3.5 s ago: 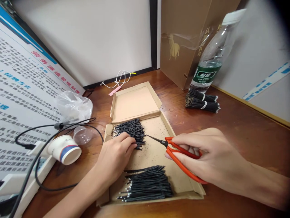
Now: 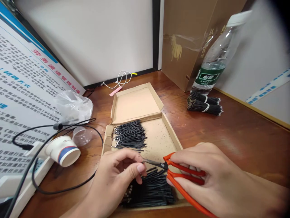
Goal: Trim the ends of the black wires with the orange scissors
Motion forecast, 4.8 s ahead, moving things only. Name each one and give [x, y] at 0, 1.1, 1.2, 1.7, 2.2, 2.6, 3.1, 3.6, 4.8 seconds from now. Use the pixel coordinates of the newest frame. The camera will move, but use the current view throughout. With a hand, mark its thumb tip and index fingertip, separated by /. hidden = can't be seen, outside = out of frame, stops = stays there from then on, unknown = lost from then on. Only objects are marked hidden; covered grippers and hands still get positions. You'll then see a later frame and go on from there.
right hand: [172, 171]/[181, 183] [174, 170]/[182, 184] [174, 172]/[177, 182] [173, 170]/[176, 180] [174, 171]/[174, 178] [173, 169]/[180, 182] stops

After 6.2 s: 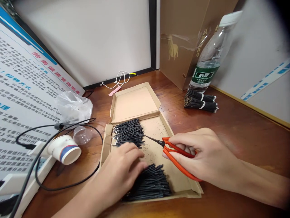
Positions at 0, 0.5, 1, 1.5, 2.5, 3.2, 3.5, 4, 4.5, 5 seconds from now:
orange-handled scissors: [171, 151] [171, 153] [171, 165] [171, 165] [171, 152] [171, 149] [172, 164] [170, 167] stops
short black wire: hidden [140, 171] [135, 159] [135, 159] [131, 149] [127, 149] hidden hidden hidden hidden
short black wire: hidden hidden hidden hidden hidden [145, 169] [135, 158] stops
left hand: [143, 159]/[144, 159] [145, 170]/[143, 175] [141, 159]/[142, 164] [141, 160]/[143, 164] [131, 147]/[136, 150] [146, 169]/[146, 176] [140, 155]/[140, 162] [141, 158]/[140, 165] [141, 155]/[142, 164] [141, 156]/[143, 164]
right hand: [166, 148]/[169, 155] [167, 150]/[167, 153] [168, 162]/[184, 173] [168, 163]/[185, 176] [165, 149]/[168, 154] [165, 146]/[171, 152] [166, 159]/[170, 167] [167, 164]/[180, 177] [167, 163]/[175, 175] [164, 169]/[174, 177]

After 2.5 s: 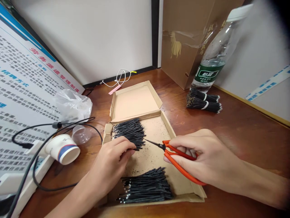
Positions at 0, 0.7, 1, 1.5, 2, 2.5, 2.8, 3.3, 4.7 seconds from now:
orange-handled scissors: [173, 154] [173, 150] [174, 167] [172, 169] stops
short black wire: hidden [145, 171] [136, 159] stops
left hand: [131, 148]/[136, 151] [146, 170]/[146, 178] [141, 157]/[140, 163] [142, 160]/[141, 166] [142, 156]/[142, 166] [141, 157]/[144, 166] [142, 158]/[144, 167] [141, 156]/[146, 168] [143, 158]/[142, 165]
right hand: [167, 151]/[170, 156] [167, 148]/[173, 154] [168, 162]/[172, 170] [169, 166]/[182, 181] [169, 165]/[177, 178] [165, 172]/[176, 180] [173, 165]/[179, 180] [171, 165]/[178, 179] [174, 167]/[174, 177]

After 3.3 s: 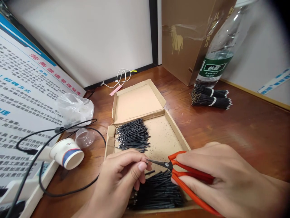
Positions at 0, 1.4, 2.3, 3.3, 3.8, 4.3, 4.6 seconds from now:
orange-handled scissors: [181, 172] [183, 174] [182, 174] [183, 163] [182, 163] [182, 158] [182, 158]
short black wire: [141, 162] [142, 162] [143, 162] [133, 151] [133, 147] [128, 155] hidden
left hand: [147, 160]/[153, 173] [149, 162]/[148, 168] [149, 162]/[149, 168] [131, 151]/[137, 155] [132, 146]/[138, 148] [129, 190]/[121, 192] [144, 170]/[146, 176]
right hand: [180, 168]/[189, 184] [184, 170]/[184, 181] [183, 172]/[188, 185] [179, 160]/[180, 166] [180, 160]/[193, 175] [178, 156]/[182, 165] [180, 153]/[187, 167]

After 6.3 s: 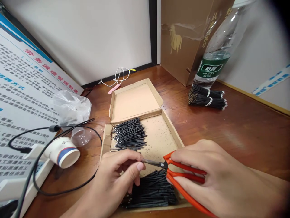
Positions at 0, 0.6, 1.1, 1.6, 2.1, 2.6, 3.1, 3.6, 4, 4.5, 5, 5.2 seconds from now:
orange-handled scissors: [176, 172] [176, 172] [176, 173] [176, 161] [176, 155] [175, 156] [177, 170] stops
short black wire: [137, 161] [136, 161] [137, 162] [132, 152] [128, 152] [128, 152] hidden hidden hidden hidden hidden hidden
short black wire: hidden hidden hidden hidden hidden [146, 174] [140, 162] stops
left hand: [143, 162]/[145, 167] [144, 162]/[143, 170] [144, 162]/[142, 169] [132, 147]/[134, 150] [152, 178]/[154, 180] [148, 172]/[147, 184] [145, 161]/[144, 177] [144, 161]/[145, 172] [142, 161]/[145, 174] [139, 161]/[144, 174] [140, 162]/[142, 180] [141, 162]/[141, 179]
right hand: [173, 169]/[176, 178] [174, 171]/[181, 183] [172, 171]/[179, 181] [172, 158]/[170, 161] [174, 151]/[182, 162] [173, 150]/[180, 160] [171, 166]/[190, 179] [173, 168]/[194, 185] [173, 166]/[186, 182] [174, 167]/[187, 184] [176, 168]/[186, 185] [174, 166]/[187, 183]

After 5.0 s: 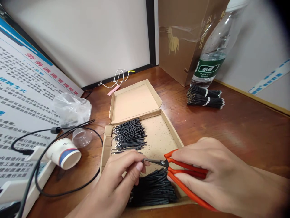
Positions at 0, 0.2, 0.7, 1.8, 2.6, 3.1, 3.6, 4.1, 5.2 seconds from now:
left hand: [141, 162]/[143, 179] [142, 161]/[142, 178] [142, 162]/[145, 177] [142, 160]/[147, 178] [143, 162]/[148, 172] [142, 161]/[146, 171] [141, 163]/[145, 173] [143, 161]/[148, 170] [144, 163]/[147, 174]
right hand: [176, 166]/[186, 183] [173, 164]/[186, 181] [175, 167]/[189, 184] [174, 168]/[192, 184] [175, 168]/[184, 180] [174, 169]/[181, 181] [177, 169]/[182, 180] [177, 170]/[178, 180] [176, 167]/[186, 184]

